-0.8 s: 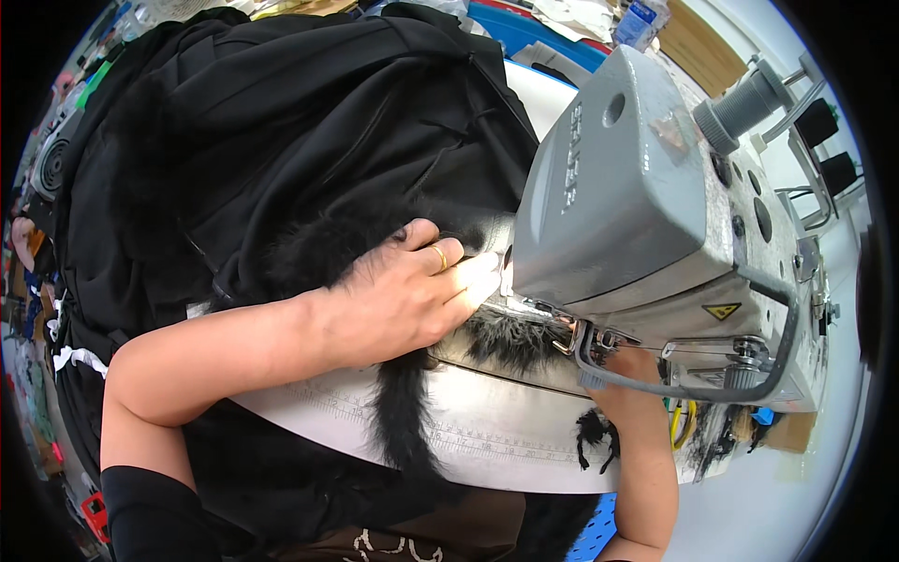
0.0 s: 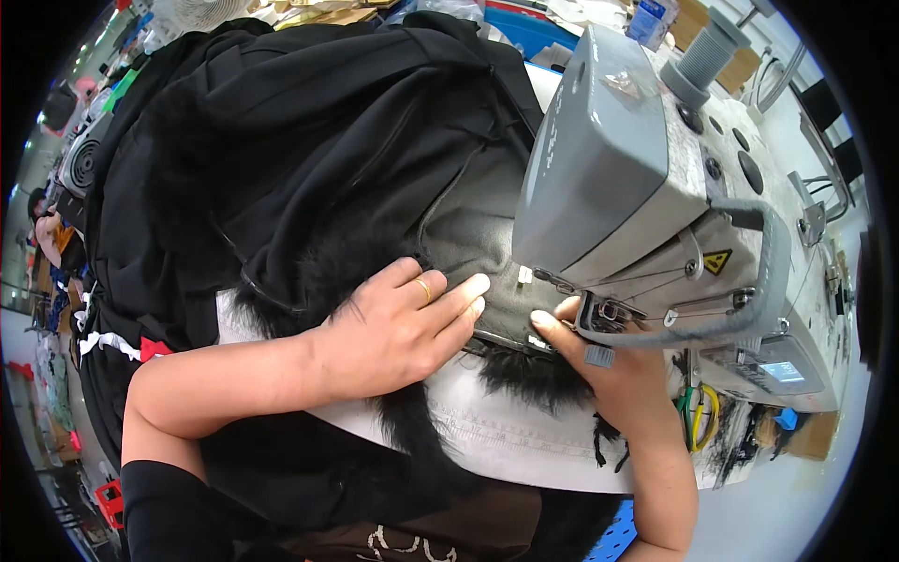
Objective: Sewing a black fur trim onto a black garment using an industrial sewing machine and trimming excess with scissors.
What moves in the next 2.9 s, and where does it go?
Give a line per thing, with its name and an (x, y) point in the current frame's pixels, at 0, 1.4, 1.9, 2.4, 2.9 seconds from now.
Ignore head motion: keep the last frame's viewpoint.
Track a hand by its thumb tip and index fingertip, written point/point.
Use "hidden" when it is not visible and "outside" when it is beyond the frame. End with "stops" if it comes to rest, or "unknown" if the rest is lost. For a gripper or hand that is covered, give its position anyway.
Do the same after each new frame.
left hand: (438, 334)/(462, 306) (468, 307)/(464, 297) (460, 321)/(470, 296) (445, 326)/(466, 296) (449, 321)/(483, 293)
right hand: (593, 363)/(551, 329) (623, 365)/(622, 343) (601, 350)/(572, 323) (585, 360)/(548, 336) (605, 359)/(563, 328)

